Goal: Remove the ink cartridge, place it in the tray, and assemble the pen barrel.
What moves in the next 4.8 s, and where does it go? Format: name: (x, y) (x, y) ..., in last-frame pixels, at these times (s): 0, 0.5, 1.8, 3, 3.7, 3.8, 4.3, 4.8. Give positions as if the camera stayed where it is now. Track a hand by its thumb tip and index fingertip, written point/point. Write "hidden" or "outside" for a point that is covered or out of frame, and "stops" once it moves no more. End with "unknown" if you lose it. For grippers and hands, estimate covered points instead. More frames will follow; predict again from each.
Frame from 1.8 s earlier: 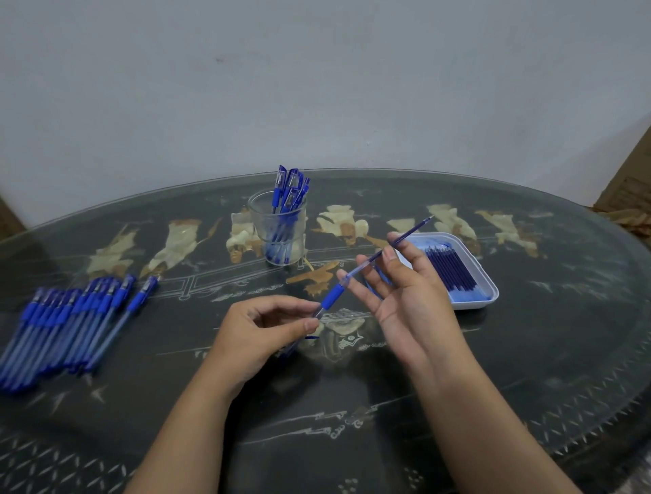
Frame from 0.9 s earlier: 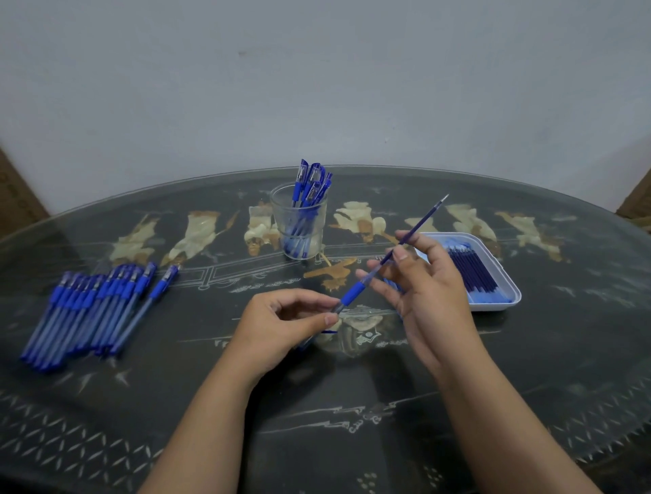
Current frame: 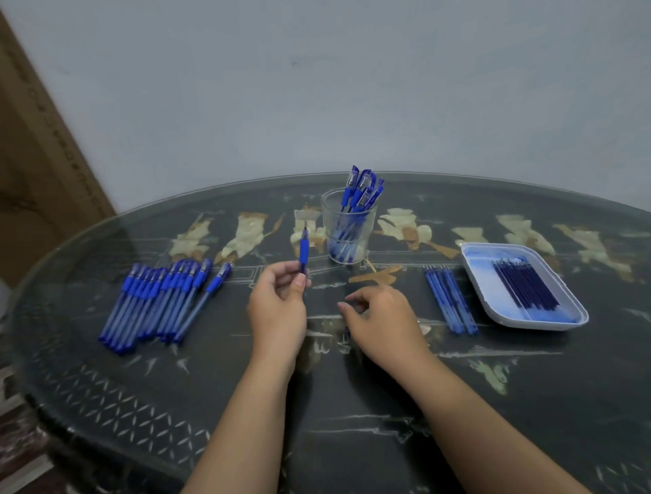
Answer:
blue ballpoint pen: (303, 271) (336, 296) (344, 301) (344, 301) (331, 287) (331, 287) (340, 292) (341, 291)
clear and blue pen cap: (367, 335) (367, 335) (367, 335) (367, 335) (361, 333) (356, 330) (368, 230) (356, 244)
small metal pen tip: hidden (375, 263) (374, 273) (377, 271) (343, 249) (338, 248) (349, 252) hidden
left hand: (296, 280)/(300, 268) (330, 306)/(341, 292) (339, 308)/(350, 296) (341, 310)/(354, 292) (326, 300)/(329, 282) (326, 301)/(329, 283) (338, 308)/(338, 284) (340, 307)/(339, 285)
right hand: (337, 305)/(343, 301) (381, 266)/(375, 259) (370, 268)/(381, 275) (373, 278)/(373, 275) (346, 335)/(350, 311) (348, 332)/(342, 316) (369, 229)/(365, 209) (353, 250)/(350, 238)

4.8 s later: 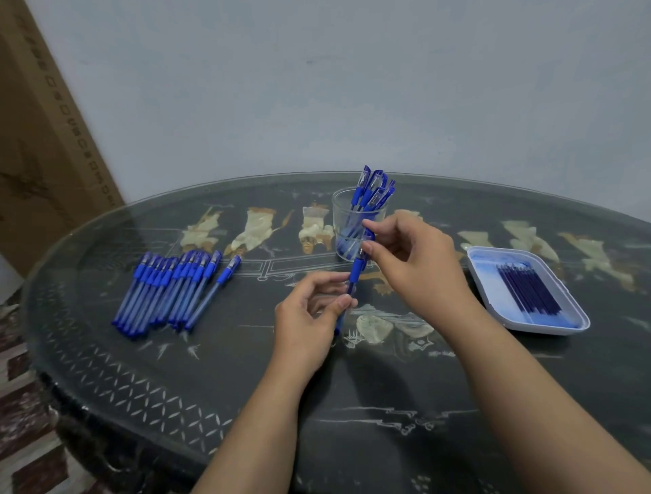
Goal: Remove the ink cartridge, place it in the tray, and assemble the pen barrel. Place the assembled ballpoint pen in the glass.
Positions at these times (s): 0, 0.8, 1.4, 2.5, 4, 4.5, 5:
blue ballpoint pen: (351, 286) (353, 287) (403, 172) hidden hidden hidden hidden
clear and blue pen cap: (366, 241) (367, 249) (443, 151) hidden hidden hidden hidden
blue ballpoint pen: (213, 293) (213, 293) (213, 293) (213, 293) (268, 290) (392, 323) (405, 318)
clear and blue pen cap: (234, 264) (234, 264) (234, 264) (234, 264) (257, 261) (349, 308) (364, 312)
left hand: (348, 303)/(349, 281) (347, 303)/(350, 284) (284, 299)/(271, 274) (264, 294)/(265, 277) (194, 309)/(194, 299) (325, 304)/(328, 285) (363, 321)/(371, 308)
right hand: (365, 248)/(363, 236) (368, 250)/(369, 247) (448, 152)/(461, 137) (384, 215)/(391, 202) (272, 286)/(273, 297) (385, 330)/(383, 324) (393, 325)/(389, 314)

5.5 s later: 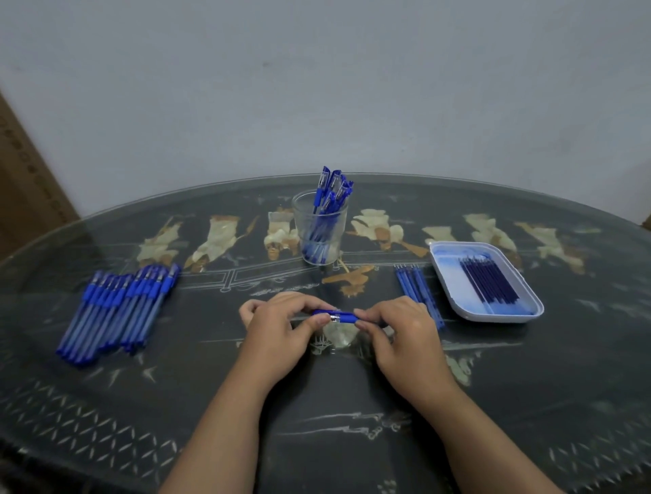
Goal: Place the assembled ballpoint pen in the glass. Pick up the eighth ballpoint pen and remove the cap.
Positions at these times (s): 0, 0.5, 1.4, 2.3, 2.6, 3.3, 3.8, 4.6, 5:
left hand: (329, 317)/(337, 318) (310, 300)/(324, 315) (331, 316)/(331, 296) (335, 310)/(337, 296) (337, 312)/(338, 296) (340, 316)/(336, 290) (334, 316)/(332, 293) (332, 314)/(331, 301) (333, 310)/(330, 308)
right hand: (362, 326)/(359, 325) (370, 319)/(371, 328) (361, 319)/(358, 316) (357, 319)/(356, 315) (358, 317)/(357, 315) (361, 315)/(356, 312) (360, 318)/(357, 313) (355, 320)/(353, 313) (353, 321)/(351, 313)

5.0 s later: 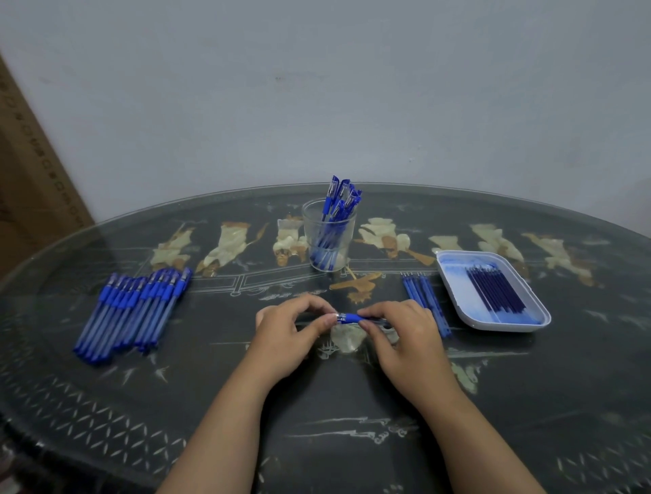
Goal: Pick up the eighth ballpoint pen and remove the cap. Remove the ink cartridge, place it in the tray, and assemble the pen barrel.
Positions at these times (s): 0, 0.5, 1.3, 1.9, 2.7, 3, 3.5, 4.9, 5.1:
blue ballpoint pen: (371, 320) (372, 320) (379, 318) (385, 297) (373, 321) (356, 318) (323, 293) stops
small metal pen tip: (335, 318) (325, 317) (309, 316) hidden hidden hidden hidden hidden hidden
pale used ink cartridge: hidden hidden hidden hidden (435, 275) (450, 260) (407, 311) hidden hidden
left hand: (341, 315)/(338, 313) (327, 308)/(328, 320) (304, 327)/(323, 304) (334, 314)/(329, 294) (362, 338)/(368, 323) (350, 331)/(361, 310) (321, 311)/(322, 291) stops
right hand: (361, 326)/(359, 319) (362, 326)/(360, 319) (367, 320)/(363, 305) (378, 297)/(380, 288) (460, 261)/(448, 253) (454, 261)/(472, 234) (399, 286)/(398, 279) (411, 285)/(411, 293) (408, 284)/(411, 293)

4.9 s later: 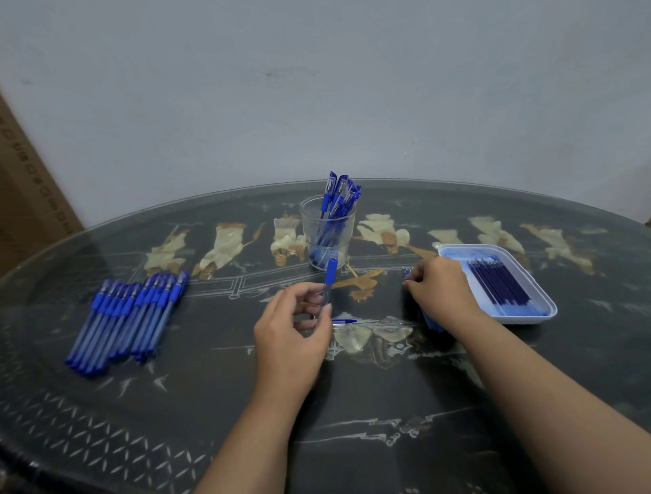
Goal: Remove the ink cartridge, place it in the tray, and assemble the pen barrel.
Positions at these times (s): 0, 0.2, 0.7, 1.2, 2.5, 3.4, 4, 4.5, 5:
blue ballpoint pen: (328, 291) (328, 292) (324, 291) (329, 293) (358, 316) (342, 302) (253, 295) (269, 297) (274, 302)
dark blue ink cartridge: hidden hidden hidden hidden (446, 254) (369, 258) hidden hidden hidden
left hand: (327, 311)/(326, 292) (326, 312)/(325, 292) (322, 308)/(321, 285) (327, 307)/(325, 285) (348, 329)/(363, 307) (334, 315)/(345, 292) (250, 307)/(249, 287) (263, 311)/(267, 290) (267, 315)/(275, 294)
right hand: (414, 281)/(414, 289) (411, 280)/(414, 289) (478, 281)/(470, 280) (493, 296)/(481, 279) (424, 265)/(430, 244) (375, 285)/(364, 276) (318, 313)/(320, 299) (310, 316)/(314, 312) (314, 296)/(316, 296)

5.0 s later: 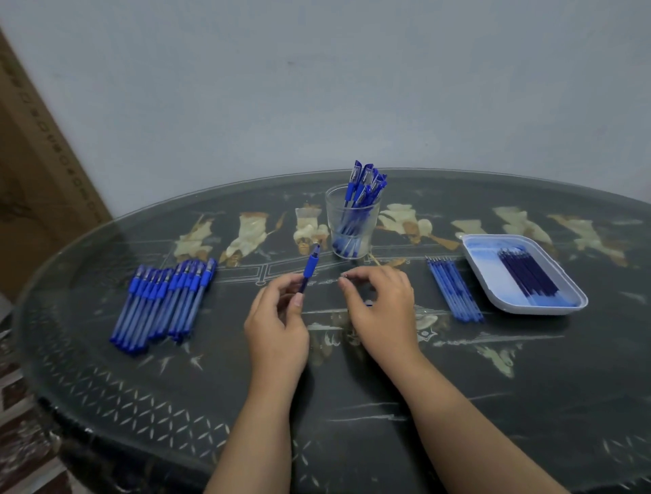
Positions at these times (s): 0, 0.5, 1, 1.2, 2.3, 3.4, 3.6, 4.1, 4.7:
blue ballpoint pen: (302, 288) (310, 285) (308, 286) (311, 283) (310, 285) (311, 282) (311, 281) (330, 287) (327, 283)
clear and blue pen cap: (368, 304) (368, 304) (368, 304) (368, 304) (368, 304) (368, 304) (357, 312) (364, 228) (343, 240)
small metal pen tip: (343, 275) (338, 238) (335, 248) (332, 250) (331, 252) (329, 245) (325, 243) (346, 249) hidden
left hand: (295, 301)/(303, 280) (300, 301)/(313, 280) (303, 298)/(315, 280) (303, 297)/(314, 279) (302, 298)/(315, 280) (306, 299)/(317, 269) (307, 300)/(316, 264) (322, 305)/(334, 272) (322, 304)/(332, 270)
right hand: (341, 283)/(343, 283) (343, 247)/(338, 243) (330, 253)/(332, 254) (334, 248)/(333, 241) (331, 256)/(336, 235) (358, 304)/(349, 282) (355, 314)/(340, 300) (365, 230)/(367, 216) (341, 248)/(339, 241)

